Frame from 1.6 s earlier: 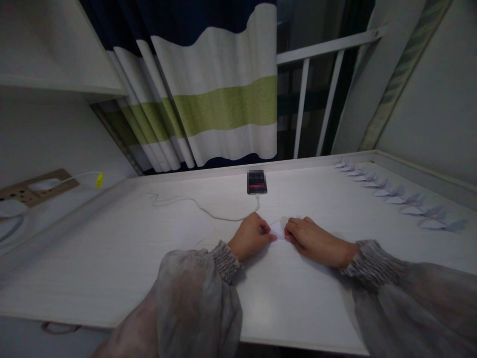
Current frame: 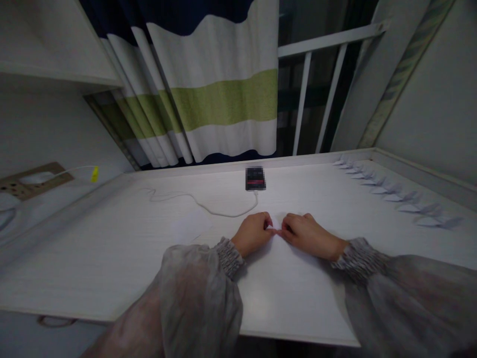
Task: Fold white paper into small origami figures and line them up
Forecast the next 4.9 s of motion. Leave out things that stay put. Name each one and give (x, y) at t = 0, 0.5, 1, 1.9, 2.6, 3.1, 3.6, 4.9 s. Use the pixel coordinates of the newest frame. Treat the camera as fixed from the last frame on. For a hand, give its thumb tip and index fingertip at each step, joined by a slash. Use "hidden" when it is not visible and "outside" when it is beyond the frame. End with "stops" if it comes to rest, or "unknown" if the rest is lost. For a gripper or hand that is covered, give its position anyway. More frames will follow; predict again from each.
white folded origami paper: (276, 224) (275, 224) (273, 223) (271, 225) (269, 227) (270, 226) (274, 230) (282, 232)
left hand: (275, 231)/(273, 229) (274, 232)/(272, 228) (270, 232)/(271, 224) (264, 232)/(267, 217) (265, 233)/(264, 222) (265, 233)/(264, 222) (264, 232)/(266, 227) (274, 237)/(284, 236)
right hand: (278, 229)/(284, 234) (279, 230)/(285, 232) (280, 232)/(283, 233) (279, 231)/(284, 233) (283, 229)/(273, 230) (280, 245)/(267, 237) (291, 240)/(288, 246) (288, 242)/(284, 240)

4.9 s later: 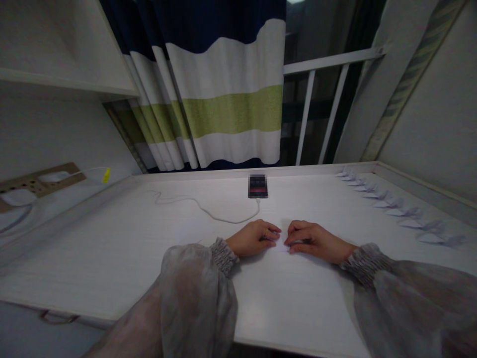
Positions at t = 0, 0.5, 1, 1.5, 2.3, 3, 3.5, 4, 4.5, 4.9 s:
left hand: (275, 246)/(285, 245) (274, 248)/(284, 244) (272, 248)/(282, 247) (280, 252)/(283, 246) (278, 252)/(282, 244) (280, 247)/(281, 246) (279, 248)/(282, 245) (279, 248)/(282, 247) (279, 247)/(282, 245) (285, 243)/(282, 246)
right hand: (288, 251)/(285, 249) (284, 242)/(286, 249) (281, 238)/(284, 245) (280, 238)/(283, 244) (280, 237)/(282, 242) (281, 237)/(282, 243) (282, 236)/(285, 242) (286, 240)/(288, 244) (288, 253)/(283, 252) (287, 256)/(286, 255)

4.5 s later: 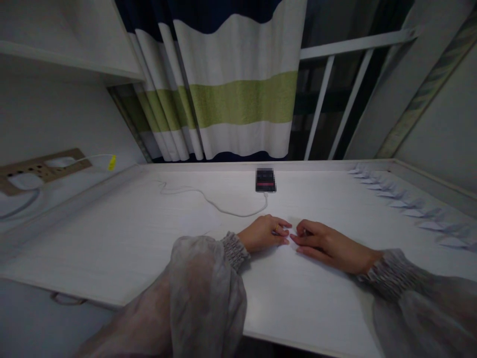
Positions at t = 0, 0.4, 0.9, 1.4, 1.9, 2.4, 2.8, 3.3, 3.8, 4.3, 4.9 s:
left hand: (289, 243)/(291, 241) (295, 239)/(291, 242) (292, 245)/(292, 240) (283, 252)/(292, 240) (291, 246)/(292, 242) (293, 250)/(293, 246) (294, 251)/(293, 243) (295, 249)/(290, 223) (293, 237)/(290, 229) (286, 235)/(283, 233) (283, 235)/(283, 232)
right hand: (299, 249)/(292, 249) (298, 252)/(295, 251) (297, 249)/(298, 252) (298, 247)/(297, 250) (297, 245)/(291, 246) (285, 235)/(289, 235) (290, 233)/(296, 234) (296, 238)/(291, 228) (295, 234)/(289, 228) (293, 233)/(290, 233) (295, 232)/(294, 236)

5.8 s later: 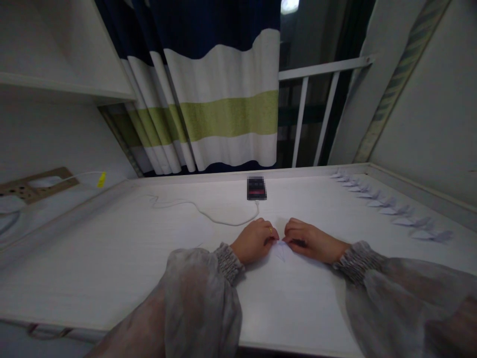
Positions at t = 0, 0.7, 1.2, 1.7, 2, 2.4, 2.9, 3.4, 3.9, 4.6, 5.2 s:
right hand: (289, 242)/(285, 249) (292, 247)/(286, 251) (283, 245)/(282, 246) (280, 242)/(273, 244) (281, 243)/(272, 245) (285, 245)/(276, 248) (286, 246)/(277, 250) (291, 250)/(279, 245) (290, 247)/(280, 248) stops

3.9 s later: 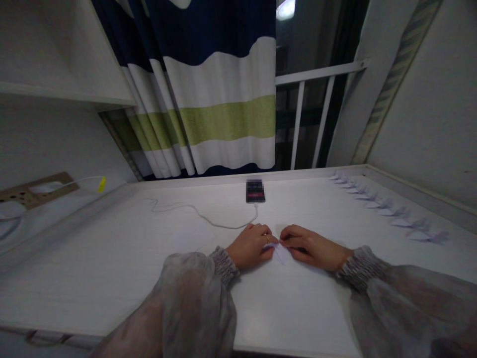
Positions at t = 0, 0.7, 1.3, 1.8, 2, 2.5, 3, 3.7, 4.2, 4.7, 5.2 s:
white folded origami paper: (279, 252) (282, 251) (280, 251) (280, 251) (280, 251) (276, 246) (277, 247) (274, 229) (275, 230) stops
left hand: (273, 251)/(279, 244) (275, 250)/(277, 248) (273, 250)/(273, 248) (273, 249)/(274, 247) (273, 249)/(274, 247) (272, 249)/(277, 242) (280, 242)/(273, 238) (281, 232)/(278, 224) (283, 229)/(278, 226) (284, 235)/(278, 232) (283, 233)/(275, 231)
right hand: (289, 250)/(280, 251) (295, 248)/(285, 250) (292, 251)/(283, 252) (289, 250)/(278, 246) (288, 250)/(282, 251) (279, 247)/(276, 248) (276, 235)/(275, 242) (279, 220)/(278, 225) (276, 220)/(278, 222) (278, 226)/(281, 230) (279, 231)/(283, 232)

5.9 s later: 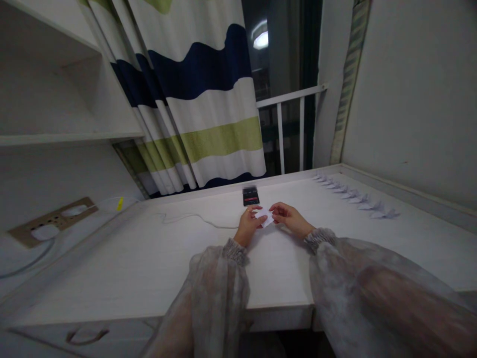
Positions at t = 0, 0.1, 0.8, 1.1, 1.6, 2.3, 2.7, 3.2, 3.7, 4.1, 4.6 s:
left hand: (269, 216)/(261, 208) (268, 215)/(260, 207) (269, 218)/(264, 218) (270, 220)/(263, 218) (268, 219)/(266, 216) (262, 221)/(267, 214) (261, 221)/(266, 215) (263, 223)/(268, 218) (267, 217)/(269, 218) (268, 216)/(270, 215) (272, 226)/(270, 213)
right hand: (271, 218)/(270, 212) (272, 217)/(271, 211) (271, 222)/(268, 219) (272, 222)/(269, 219) (273, 223)/(273, 221) (272, 221)/(269, 221) (271, 226)/(269, 226) (273, 227)/(272, 229) stops

